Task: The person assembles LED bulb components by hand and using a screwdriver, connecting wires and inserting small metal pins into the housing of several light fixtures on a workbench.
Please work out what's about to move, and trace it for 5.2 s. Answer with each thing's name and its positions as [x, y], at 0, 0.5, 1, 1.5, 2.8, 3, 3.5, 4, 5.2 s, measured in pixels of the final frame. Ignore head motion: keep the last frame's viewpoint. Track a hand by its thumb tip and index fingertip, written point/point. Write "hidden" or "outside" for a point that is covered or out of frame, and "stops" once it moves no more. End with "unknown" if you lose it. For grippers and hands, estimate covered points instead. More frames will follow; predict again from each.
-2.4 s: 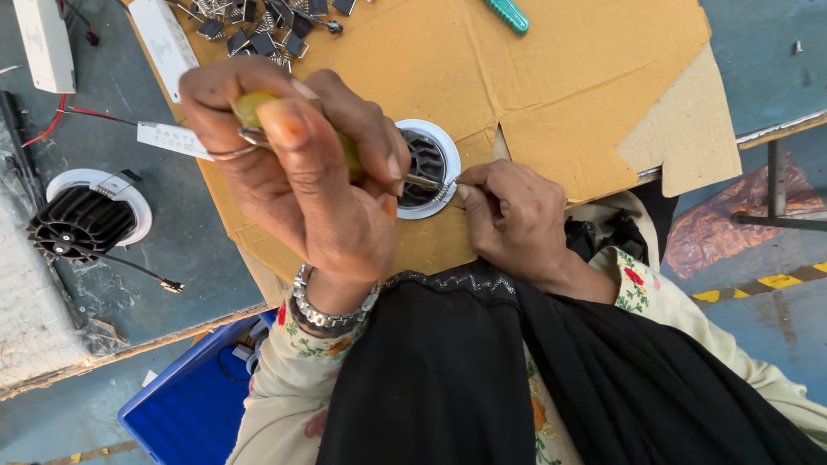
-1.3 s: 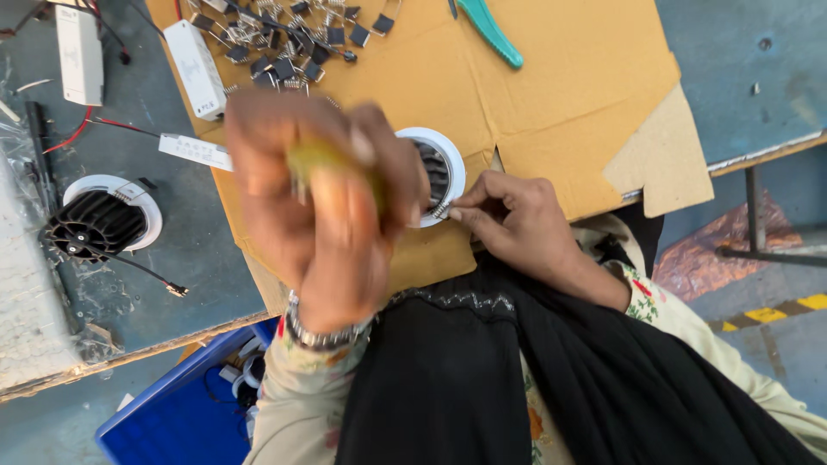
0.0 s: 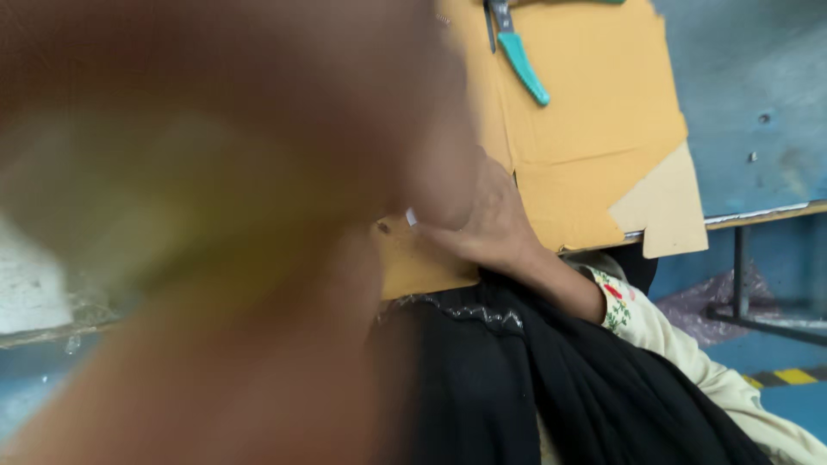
yellow-handled screwdriver: [194, 207] [424, 83] [505, 40] [432, 49] stops
black finned downlight with white rim: hidden [466, 179] [445, 166] [410, 180] [393, 185] [393, 185] [393, 185] [393, 185] [426, 202]
metal spring clip with black tab: hidden hidden hidden [440, 9] [465, 248] [465, 244] [462, 251] [469, 250] [502, 238]
left hand: [484, 141]/[467, 115] [490, 111]/[508, 106] [458, 104]/[471, 102] [439, 19]/[431, 3] [461, 238]/[444, 256] [467, 248]/[453, 264] [456, 246]/[445, 270] [456, 235]/[460, 267] [442, 195]/[450, 159]
right hand: [421, 224]/[432, 162] [458, 218]/[506, 129] [447, 212]/[494, 145] [454, 241]/[446, 158] [472, 232]/[471, 229] [477, 232]/[473, 230] [475, 250]/[462, 239] [481, 236]/[474, 230] [509, 248]/[499, 237]

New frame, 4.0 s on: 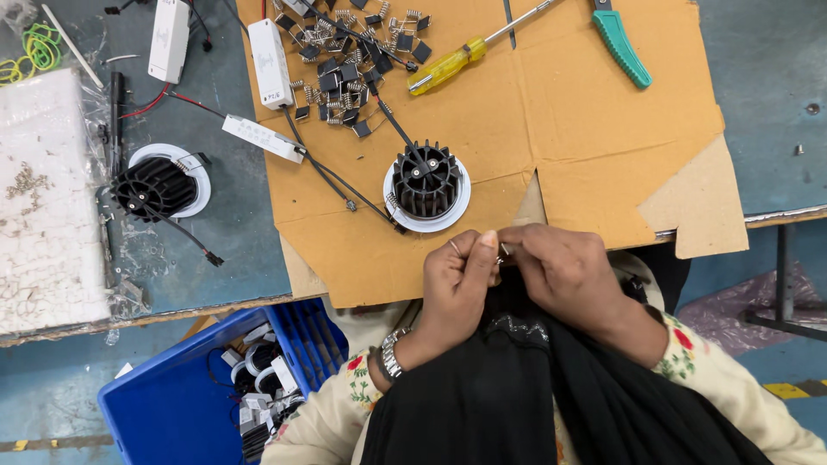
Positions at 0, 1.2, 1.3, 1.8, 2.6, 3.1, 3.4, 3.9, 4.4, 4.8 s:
black finned downlight with white rim: [426, 186] [457, 205] [458, 205] [465, 206] [475, 200] [472, 202] [475, 204] [477, 203] [482, 208] [500, 217]
metal spring clip with black tab: [501, 254] [532, 243] [534, 243] [505, 254] [509, 257] hidden hidden hidden hidden hidden
left hand: [489, 238]/[491, 271] [472, 198]/[481, 162] [481, 203]/[498, 174] [467, 242]/[488, 191] [505, 251]/[509, 215] [523, 232]/[508, 219] [510, 240]/[508, 224] [511, 243]/[512, 220] [509, 245]/[508, 229] [521, 245]/[525, 227]
right hand: [514, 240]/[506, 234] [538, 254]/[528, 242] [541, 250]/[528, 237] [518, 257]/[505, 261] [514, 264]/[501, 263] [511, 269]/[498, 269] [505, 274]/[499, 274] [509, 255]/[521, 248] [518, 256]/[527, 251] [514, 269]/[523, 256]

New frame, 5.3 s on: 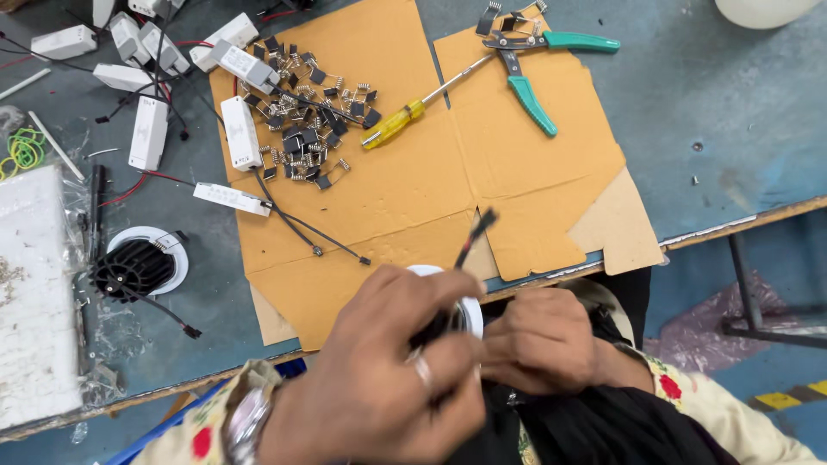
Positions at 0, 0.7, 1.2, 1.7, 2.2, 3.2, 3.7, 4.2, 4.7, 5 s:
yellow-handled screwdriver: [417, 107] [417, 107] [386, 90] [303, 210] [290, 270] [421, 262] [429, 272] [436, 264] [433, 259] [435, 231]
black finned downlight with white rim: [435, 314] [420, 235] [421, 231] [415, 230] [415, 230] [423, 224] [418, 224] [419, 226] [422, 223] [432, 218]
left hand: [457, 379]/[453, 355] [402, 108]/[392, 94] [379, 116]/[359, 75] [321, 194]/[301, 193] [161, 299]/[297, 260] [445, 269]/[442, 248] [458, 293]/[451, 255] [463, 286]/[461, 249] [452, 287]/[463, 246] [450, 242]/[456, 225]
right hand: [473, 364]/[487, 346] [442, 276]/[456, 265] [440, 272]/[454, 263] [435, 271]/[450, 263] [432, 269]/[452, 263] [451, 271]/[465, 267] [452, 278]/[463, 263] [455, 278]/[458, 258] [461, 275]/[457, 258] [455, 267]/[462, 261]

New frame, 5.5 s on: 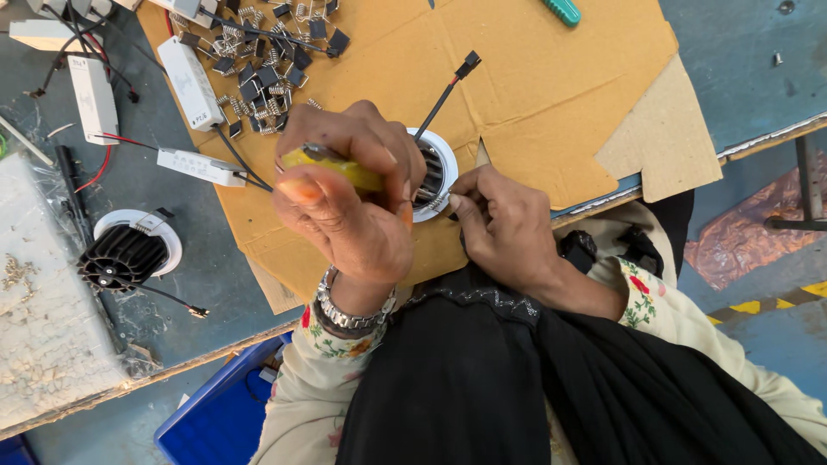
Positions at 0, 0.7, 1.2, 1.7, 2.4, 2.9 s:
yellow-handled screwdriver: [349, 174] [345, 189] outside [453, 48] [367, 54] [367, 54]
black finned downlight with white rim: [419, 173] [411, 183] [402, 182] [393, 195] [363, 289] [303, 407]
left hand: [304, 190]/[372, 158] [308, 219]/[370, 173] [111, 356]/[117, 315] [485, 21]/outside [467, 270]/[408, 219] [326, 368]/[316, 236]
right hand: [454, 195]/[461, 193] [446, 212]/[458, 208] [447, 210]/[467, 209] [439, 213]/[457, 207] [480, 222]/[446, 139] [437, 304]/[421, 242]

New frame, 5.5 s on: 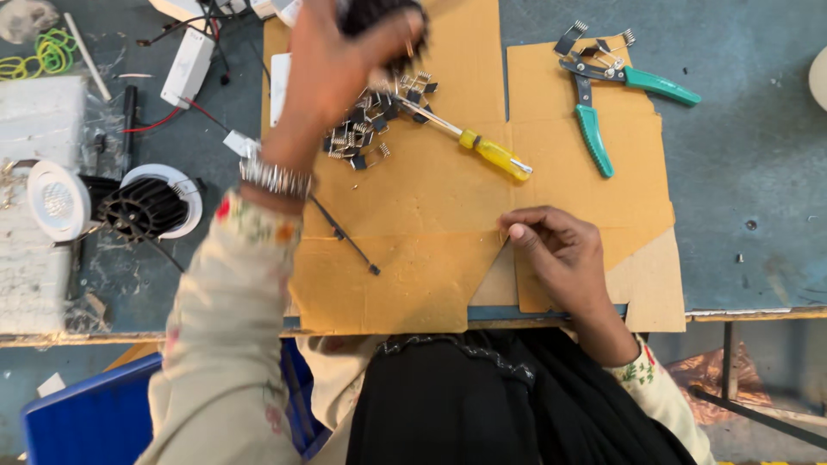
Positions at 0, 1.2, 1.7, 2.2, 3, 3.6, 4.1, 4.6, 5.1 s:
black finned downlight with white rim: hidden [444, 208] [444, 212] [444, 200] [441, 215] [449, 227] [443, 233] [442, 231] [434, 222]
small bunch of spring clips: hidden hidden hidden hidden [356, 14] [356, 14] [374, 50] [458, 87] [547, 135]
tan cardboard sheet: [465, 187] [465, 187] [465, 187] [430, 141] [439, 135] [446, 157] [455, 172] stops
right hand: [515, 225]/[508, 215] [527, 209]/[522, 188] [483, 190]/[470, 161] [529, 235]/[523, 175] [555, 242]/[543, 186] [563, 293]/[544, 238] [407, 89]/[345, 40] [470, 103]/[459, 93] [594, 116]/[596, 105]

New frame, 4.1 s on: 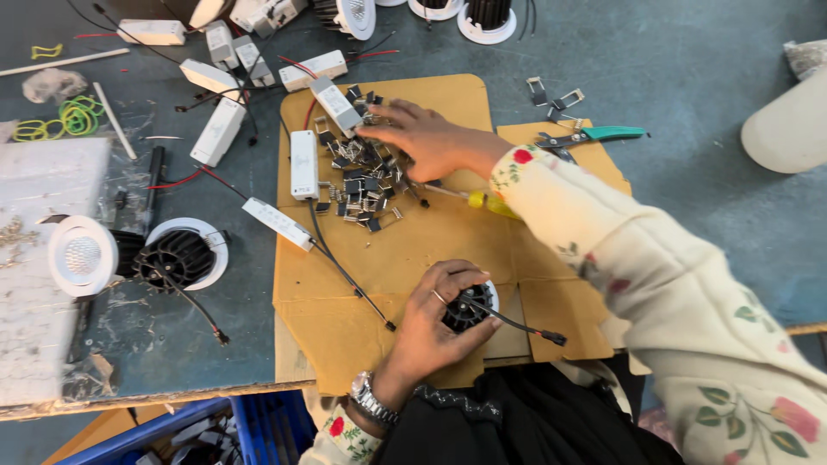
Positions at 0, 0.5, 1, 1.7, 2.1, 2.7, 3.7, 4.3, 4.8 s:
black finned downlight with white rim: [468, 305] [467, 303] [458, 294] [490, 303] [490, 303] [490, 303] [490, 303] [490, 303] [528, 308]
metal spring clip with black tab: hidden hidden [498, 173] [502, 171] [564, 213] [557, 319] [548, 366] [527, 375] [522, 375]
small bunch of spring clips: [394, 145] [466, 173] [545, 211] stops
left hand: [495, 323]/[484, 278] [491, 324]/[482, 281] [479, 303]/[462, 265] [456, 312]/[449, 297] [515, 304]/[517, 311] [548, 337]/[538, 340] [542, 353]/[535, 384] [454, 308]/[500, 296] [482, 345]/[518, 308]
right hand: [414, 174]/[360, 134] [473, 185]/[464, 177] [585, 195]/[584, 186] [503, 173]/[504, 165] [540, 217]/[559, 222] [563, 340]/[557, 318] [550, 360]/[551, 357] [532, 389]/[524, 371] [530, 382]/[518, 380]

